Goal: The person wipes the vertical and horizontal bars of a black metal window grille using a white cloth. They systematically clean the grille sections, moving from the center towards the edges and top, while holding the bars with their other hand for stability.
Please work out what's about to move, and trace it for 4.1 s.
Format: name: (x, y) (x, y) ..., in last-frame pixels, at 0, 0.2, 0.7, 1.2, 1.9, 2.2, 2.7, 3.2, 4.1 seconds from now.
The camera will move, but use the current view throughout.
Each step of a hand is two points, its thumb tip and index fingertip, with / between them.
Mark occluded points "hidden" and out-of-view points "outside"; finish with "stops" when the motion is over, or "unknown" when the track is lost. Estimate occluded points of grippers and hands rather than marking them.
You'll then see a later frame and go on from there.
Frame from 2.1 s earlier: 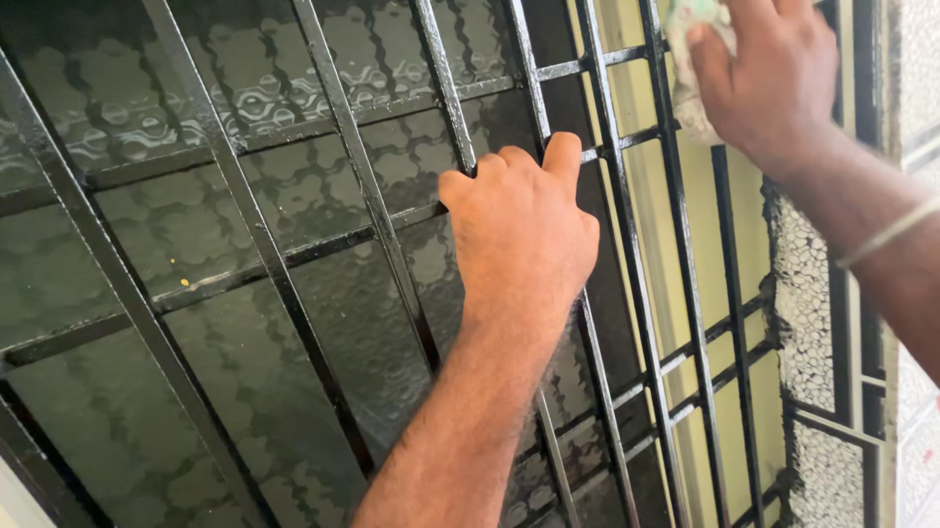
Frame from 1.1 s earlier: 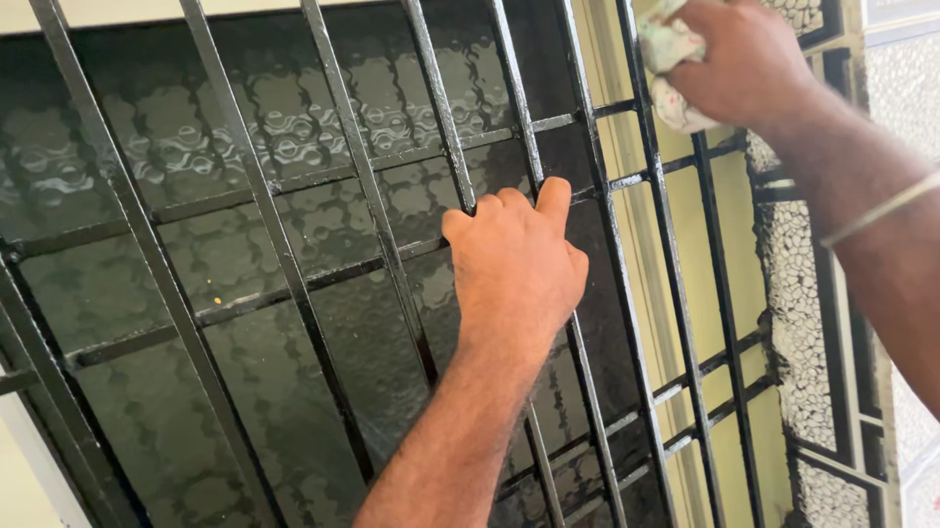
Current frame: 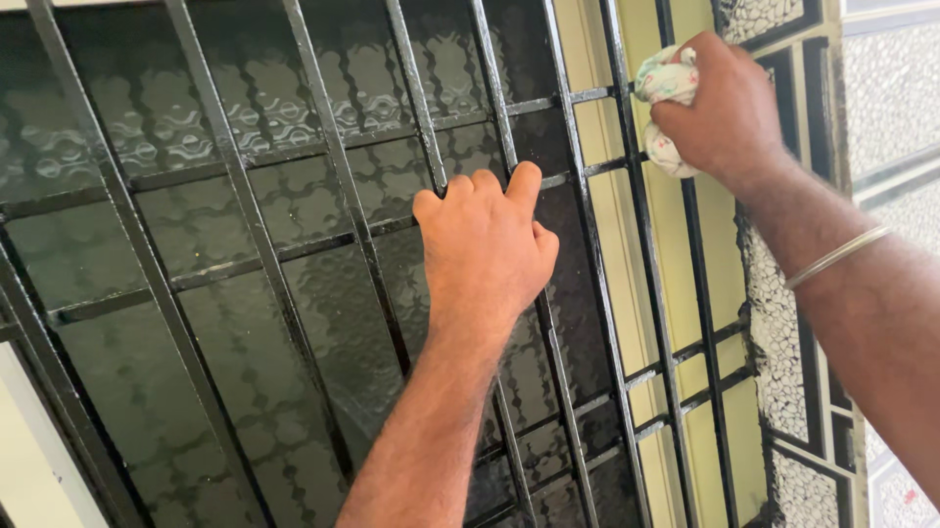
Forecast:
white patterned cloth: (665, 97) (679, 102) (651, 40) (603, 124) (596, 145) (604, 133) (603, 193) (643, 199) (547, 38)
left hand: (530, 226)/(517, 189) (532, 226)/(517, 190) (531, 224)/(520, 185) (515, 230)/(506, 191) (499, 227)/(486, 180) (553, 222)/(498, 167) (654, 263)/(571, 150) (688, 292)/(638, 136) (581, 181)/(581, 84)
right hand: (662, 107)/(686, 64) (672, 120)/(704, 76) (647, 46)/(669, 14) (603, 138)/(609, 96) (592, 150)/(629, 134) (593, 135)/(623, 120) (629, 154)/(582, 152) (640, 177)/(589, 165) (496, 34)/outside

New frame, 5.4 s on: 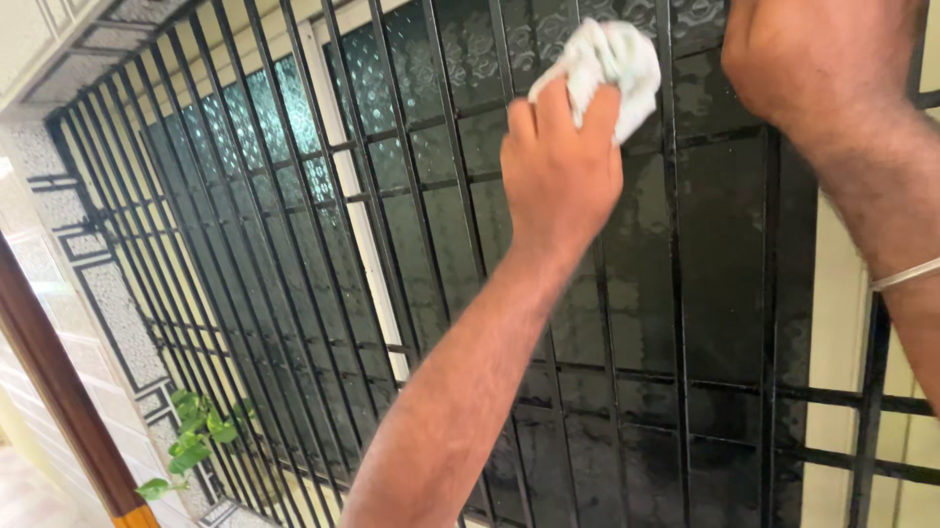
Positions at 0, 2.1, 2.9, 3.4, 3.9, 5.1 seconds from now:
white patterned cloth: (605, 73) hidden outside (647, 57) outside (616, 65)
left hand: (599, 127)/(607, 85) outside (608, 1)/outside (650, 105)/(633, 81) outside (634, 114)/(599, 84)
right hand: (769, 8)/(780, 16) (706, 38)/(743, 19) (718, 32)/(757, 10) (730, 34)/(768, 8) (718, 37)/(756, 16) (729, 71)/(775, 31)

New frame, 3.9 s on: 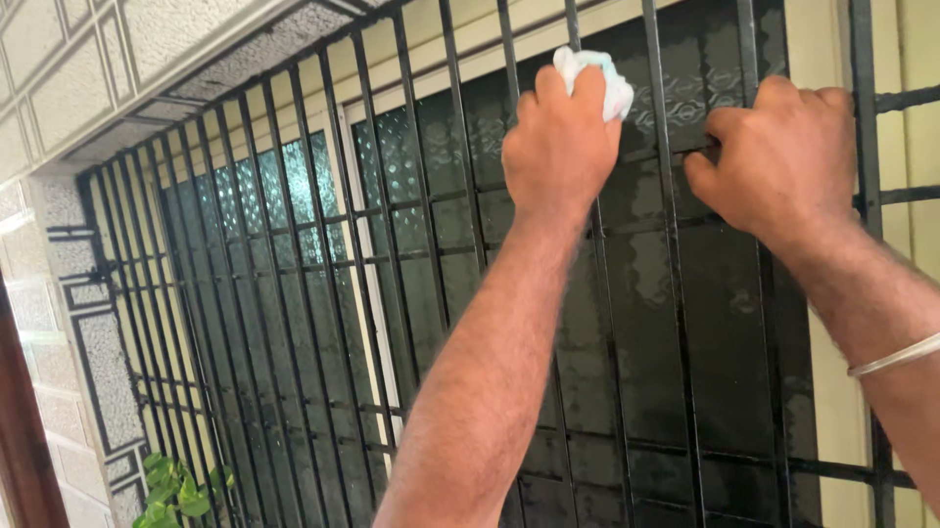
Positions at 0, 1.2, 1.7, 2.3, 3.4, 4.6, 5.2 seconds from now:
white patterned cloth: (596, 82) (613, 172) (619, 176) (596, 126) (556, 19) (581, 154) (464, 20)
left hand: (611, 110)/(591, 89) (627, 211)/(598, 186) (629, 212)/(606, 184) (600, 154)/(594, 115) (537, 38)/outside (590, 199)/(580, 162) (481, 54)/(460, 18)
right hand: (696, 158)/(726, 145) (705, 185)/(740, 158) (709, 175)/(744, 153) (708, 170)/(739, 155) (706, 166)/(743, 154) (716, 185)/(745, 160) (716, 184)/(746, 161)

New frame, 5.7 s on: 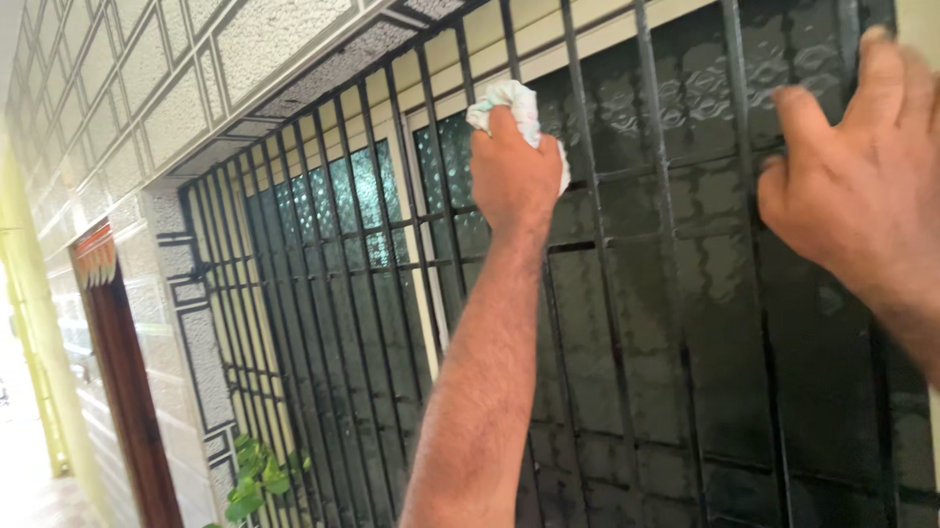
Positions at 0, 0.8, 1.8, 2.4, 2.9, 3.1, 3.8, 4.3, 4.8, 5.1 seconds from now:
white patterned cloth: (510, 114) (550, 116) (553, 116) (576, 221) (449, 66) (469, 73) (494, 139) (532, 230) (511, 146) (510, 94)
left hand: (546, 137)/(509, 115) (571, 157)/(547, 117) (571, 153)/(553, 123) (627, 263)/(575, 230) (485, 101)/(454, 62) (499, 113)/(467, 68) (519, 182)/(490, 141) (545, 260)/(529, 231) (520, 185)/(509, 149) (515, 127)/(497, 85)
right hand: (788, 162)/(800, 120) (647, 207)/(635, 152) (645, 214)/(639, 161) (649, 216)/(643, 167) (638, 215)/(632, 172) (635, 220)/(630, 177) (645, 216)/(650, 185) (647, 219)/(646, 187) (651, 221)/(654, 185) (652, 199)/(657, 165)

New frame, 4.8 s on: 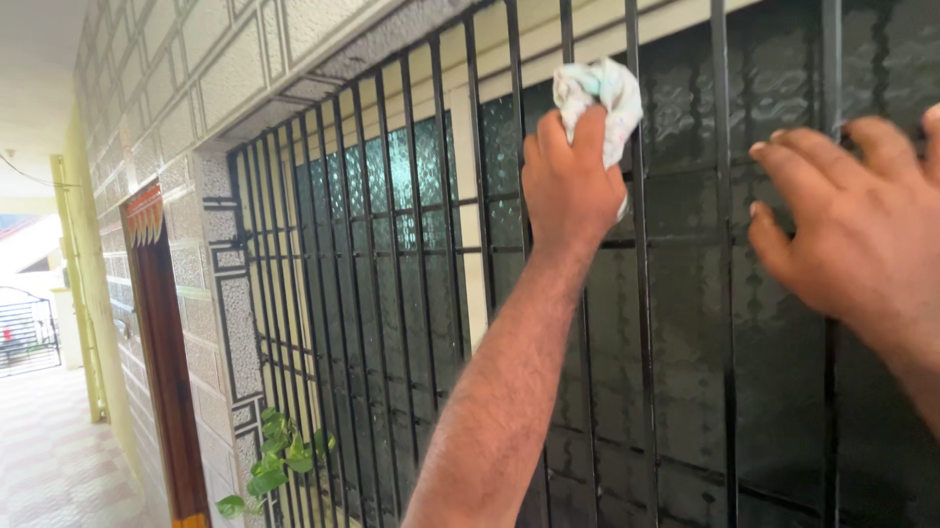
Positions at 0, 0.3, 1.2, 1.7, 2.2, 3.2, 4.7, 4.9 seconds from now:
white patterned cloth: (602, 103) (605, 42) (583, 100) (588, 138) (613, 188) (590, 194) (590, 172) (586, 172)
left hand: (606, 150)/(600, 105) (604, 83)/(591, 30) (618, 138)/(578, 106) (623, 176)/(580, 143) (649, 228)/(610, 190) (622, 231)/(588, 200) (612, 215)/(584, 180) (606, 213)/(580, 178)
right hand: (768, 199)/(781, 155) (772, 174)/(787, 130) (781, 195)/(787, 146) (792, 195)/(796, 140) (825, 190)/(847, 143) unknown

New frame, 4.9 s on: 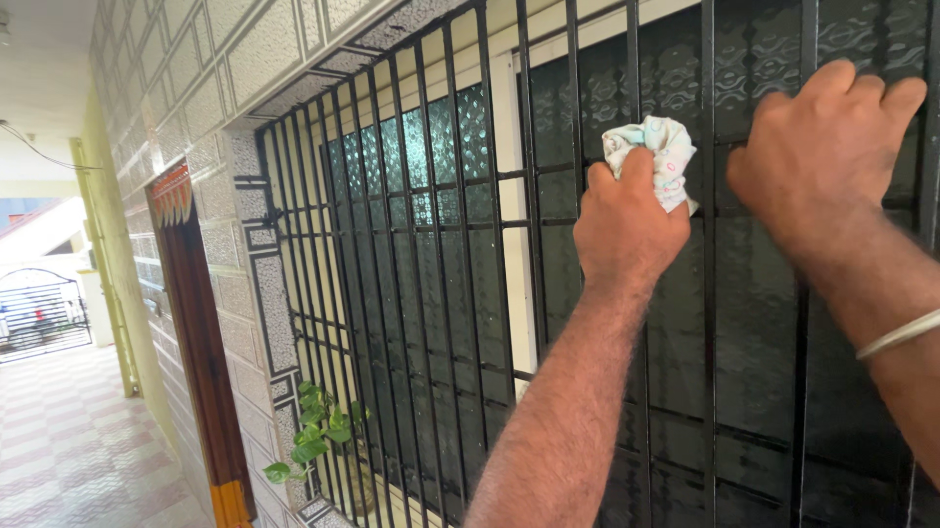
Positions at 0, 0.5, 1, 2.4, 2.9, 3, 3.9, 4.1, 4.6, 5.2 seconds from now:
white patterned cloth: (654, 155) (648, 135) (628, 73) (627, 46) (629, 119) (631, 147) (637, 134) (631, 118) (627, 202) (617, 66)
left hand: (674, 198)/(647, 162) (659, 175)/(640, 140) (631, 109)/(616, 65) (645, 92)/(618, 48) (654, 155)/(623, 123) (657, 184)/(628, 151) (637, 179)/(626, 142) (640, 155)/(627, 123) (637, 231)/(618, 198) (616, 105)/(608, 61)
right hand: (776, 148)/(798, 133) (782, 160)/(781, 144) (720, 157)/(727, 137) (715, 154)/(739, 144) (729, 165)/(758, 148) (732, 168)/(760, 148) (729, 174)/(751, 145) (729, 177)/(751, 148) (724, 180)/(752, 147) (710, 178)/(731, 146)

